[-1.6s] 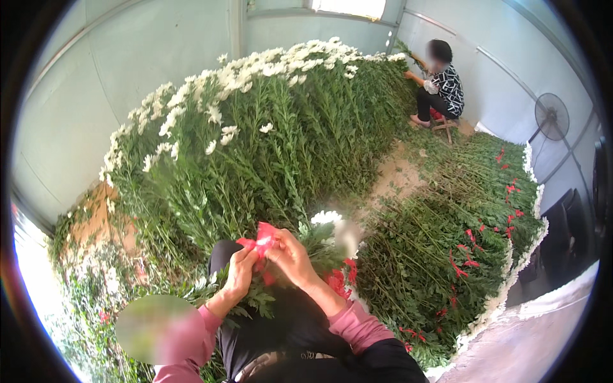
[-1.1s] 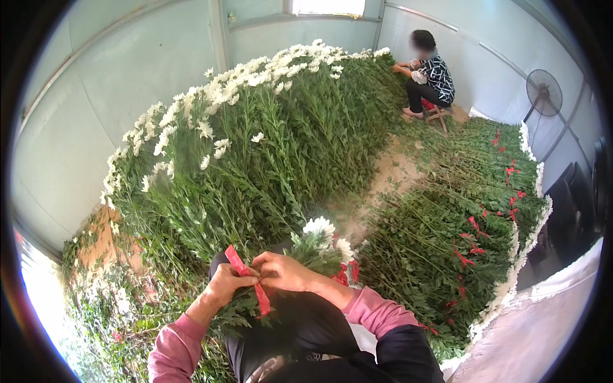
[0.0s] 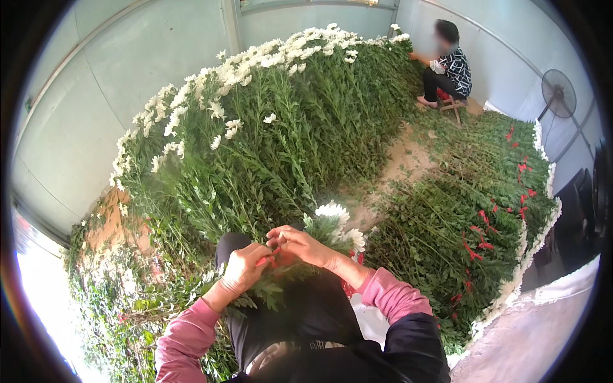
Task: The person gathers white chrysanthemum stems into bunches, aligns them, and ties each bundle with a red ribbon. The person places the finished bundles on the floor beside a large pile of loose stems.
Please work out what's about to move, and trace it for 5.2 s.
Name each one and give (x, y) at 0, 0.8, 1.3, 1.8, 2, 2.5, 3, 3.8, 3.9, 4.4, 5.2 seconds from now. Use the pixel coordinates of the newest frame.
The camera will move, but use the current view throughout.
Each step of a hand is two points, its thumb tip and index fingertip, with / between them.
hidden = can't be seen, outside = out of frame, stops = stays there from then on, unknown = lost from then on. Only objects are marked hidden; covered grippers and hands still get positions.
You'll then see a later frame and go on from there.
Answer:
white chrysanthemum bunch: (278, 266) (278, 266) (266, 268) (264, 269) (266, 268) (270, 268) (266, 274) (348, 205) (414, 195) (438, 286) (425, 287)
red ribbon: (276, 257) (269, 251) (265, 247) (266, 264) (272, 265) (269, 258) (271, 264) (339, 202) (424, 183) (436, 289) hidden
left hand: (269, 260)/(267, 256) (282, 272)/(280, 261) (262, 251)/(270, 252) (270, 261)/(269, 252) (272, 261)/(273, 249) (269, 252)/(263, 245) (253, 279)/(255, 268) (182, 235)/(166, 205) (181, 223)/(168, 192) (224, 240)/(222, 208) (215, 251)/(210, 230)
right hand: (279, 252)/(276, 250) (280, 268)/(285, 263) (279, 258)/(281, 238) (276, 260)/(278, 254) (278, 259)/(277, 251) (276, 256)/(271, 243) (296, 253)/(294, 246) (392, 189)/(378, 185) (461, 183)/(454, 175) (449, 299)/(455, 287) (436, 303)/(443, 293)

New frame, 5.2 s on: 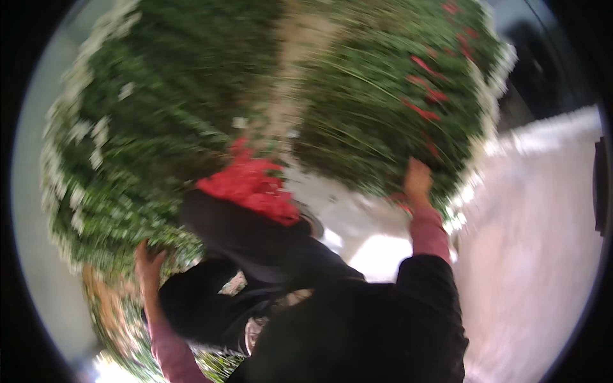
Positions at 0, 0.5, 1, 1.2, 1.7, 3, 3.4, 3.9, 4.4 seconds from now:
white chrysanthemum bunch: hidden hidden hidden hidden (130, 174) (106, 206) (117, 196) (118, 195) (106, 203)
left hand: (162, 253)/(145, 237) (178, 249)/(159, 234) (142, 208)/(138, 203) (135, 200)/(135, 196) (114, 183)/(118, 176) (106, 200)/(108, 195) (113, 194)/(115, 189) (111, 191)/(111, 189) (109, 200)/(111, 196)
right hand: (408, 173)/(411, 159) (429, 183)/(430, 172) (183, 127)/(181, 116) (156, 146)/(150, 122) (139, 185)/(142, 192) (150, 148)/(156, 142) (139, 192)/(142, 191) (138, 198)/(141, 191) (143, 169)/(142, 159)

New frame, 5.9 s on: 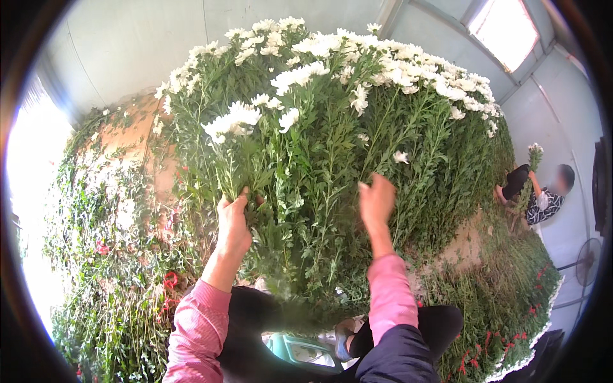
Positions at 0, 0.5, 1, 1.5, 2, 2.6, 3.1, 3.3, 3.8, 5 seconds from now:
white chrysanthemum bunch: (236, 190) (251, 178) (270, 177) (279, 176) (299, 184) (308, 190) (306, 209) (282, 202) (248, 191) (267, 187)
left hand: (252, 190)/(254, 184) (255, 184)/(256, 177) (270, 186)/(272, 179) (287, 184)/(287, 179) (309, 185)/(313, 182) (313, 187)/(319, 186) (314, 223)/(310, 213) (288, 213)/(289, 211) (253, 184)/(252, 189) (275, 185)/(275, 190)
right hand: (365, 186)/(381, 176) (356, 179)/(364, 168) (379, 152)/(387, 148) (381, 131)/(386, 123) (364, 180)/(356, 176) (335, 178)/(330, 186) (310, 179)/(305, 175) (293, 165)/(290, 155) (322, 153)/(325, 149) (365, 159)/(366, 160)

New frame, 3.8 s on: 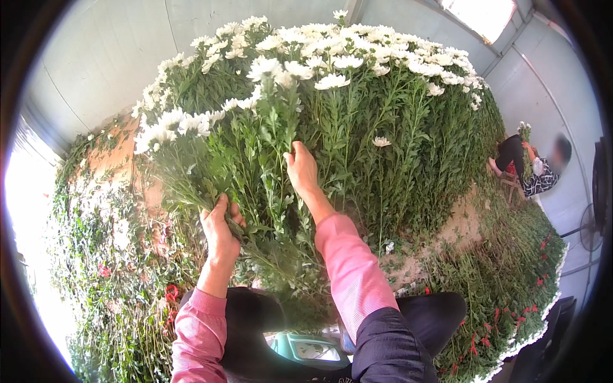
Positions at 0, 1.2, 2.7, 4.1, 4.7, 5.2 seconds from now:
white chrysanthemum bunch: (218, 201) (237, 193) (260, 184) (238, 206) (269, 201) (290, 204)
left hand: (222, 193)/(222, 198) (244, 190)/(245, 196) (272, 180)/(274, 185) (248, 198)/(256, 199) (259, 189)/(289, 192) (289, 200)/(309, 202)
right hand: (290, 151)/(294, 146) (334, 150)/(336, 150) (385, 41)/(377, 44) (348, 206)/(346, 200) (386, 204)/(387, 206) (306, 159)/(312, 148)

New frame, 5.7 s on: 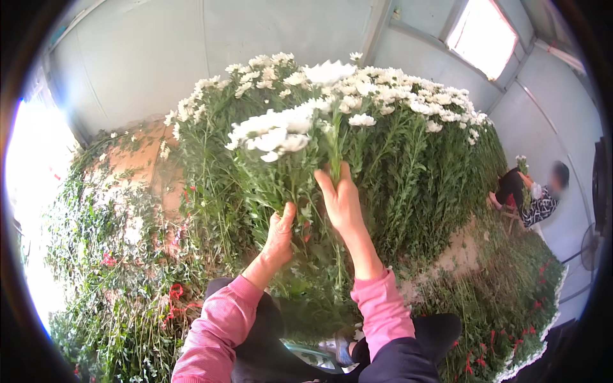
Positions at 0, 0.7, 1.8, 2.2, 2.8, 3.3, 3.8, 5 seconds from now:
white chrysanthemum bunch: (292, 211) (243, 223) (248, 210) (260, 211) (271, 198) (265, 209) (241, 207) (312, 212)
left hand: (290, 202)/(300, 207) (239, 196)/(249, 203) (250, 198)/(250, 209) (264, 196)/(263, 207) (272, 187)/(280, 197) (273, 205)/(272, 205) (255, 198)/(250, 207) (333, 227)/(318, 209)
right hand: (317, 173)/(329, 167) (300, 263)/(298, 250) (351, 195)/(346, 195) (352, 186)/(355, 189) (339, 214)/(332, 214) (277, 238)/(276, 238) (326, 183)/(332, 182) (317, 192)/(346, 161)

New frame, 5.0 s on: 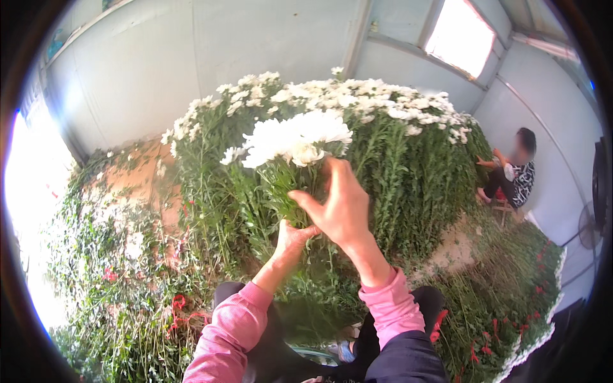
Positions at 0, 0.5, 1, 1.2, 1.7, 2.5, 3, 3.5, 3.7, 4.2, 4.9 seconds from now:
white chrysanthemum bunch: (302, 211) (372, 226) (427, 285) (355, 318) (349, 316) (294, 290) (302, 293) (317, 300) (334, 288) (323, 313) (318, 324)
red ribbon: hidden hidden hidden hidden hidden hidden (401, 281) (487, 278) (420, 294) (348, 306) (343, 294)
left hand: (322, 224)/(308, 211) (372, 236)/(373, 217) (382, 312)/(393, 282) (335, 344)/(329, 328) (339, 345)/(334, 327) (300, 307)/(295, 304) (309, 310)/(304, 307) (323, 322)/(321, 305) (328, 323)/(340, 321) (346, 318)/(341, 309) (349, 320)/(351, 317)
right hand: (304, 190)/(326, 163) (407, 216)/(429, 186) (466, 295)/(454, 248) (392, 313)/(367, 291) (369, 315)/(359, 301) (400, 299)/(392, 301) (408, 277)/(404, 274) (504, 279)/(499, 278) (415, 297)/(405, 295) (357, 307)/(348, 309) (339, 303)/(337, 298)

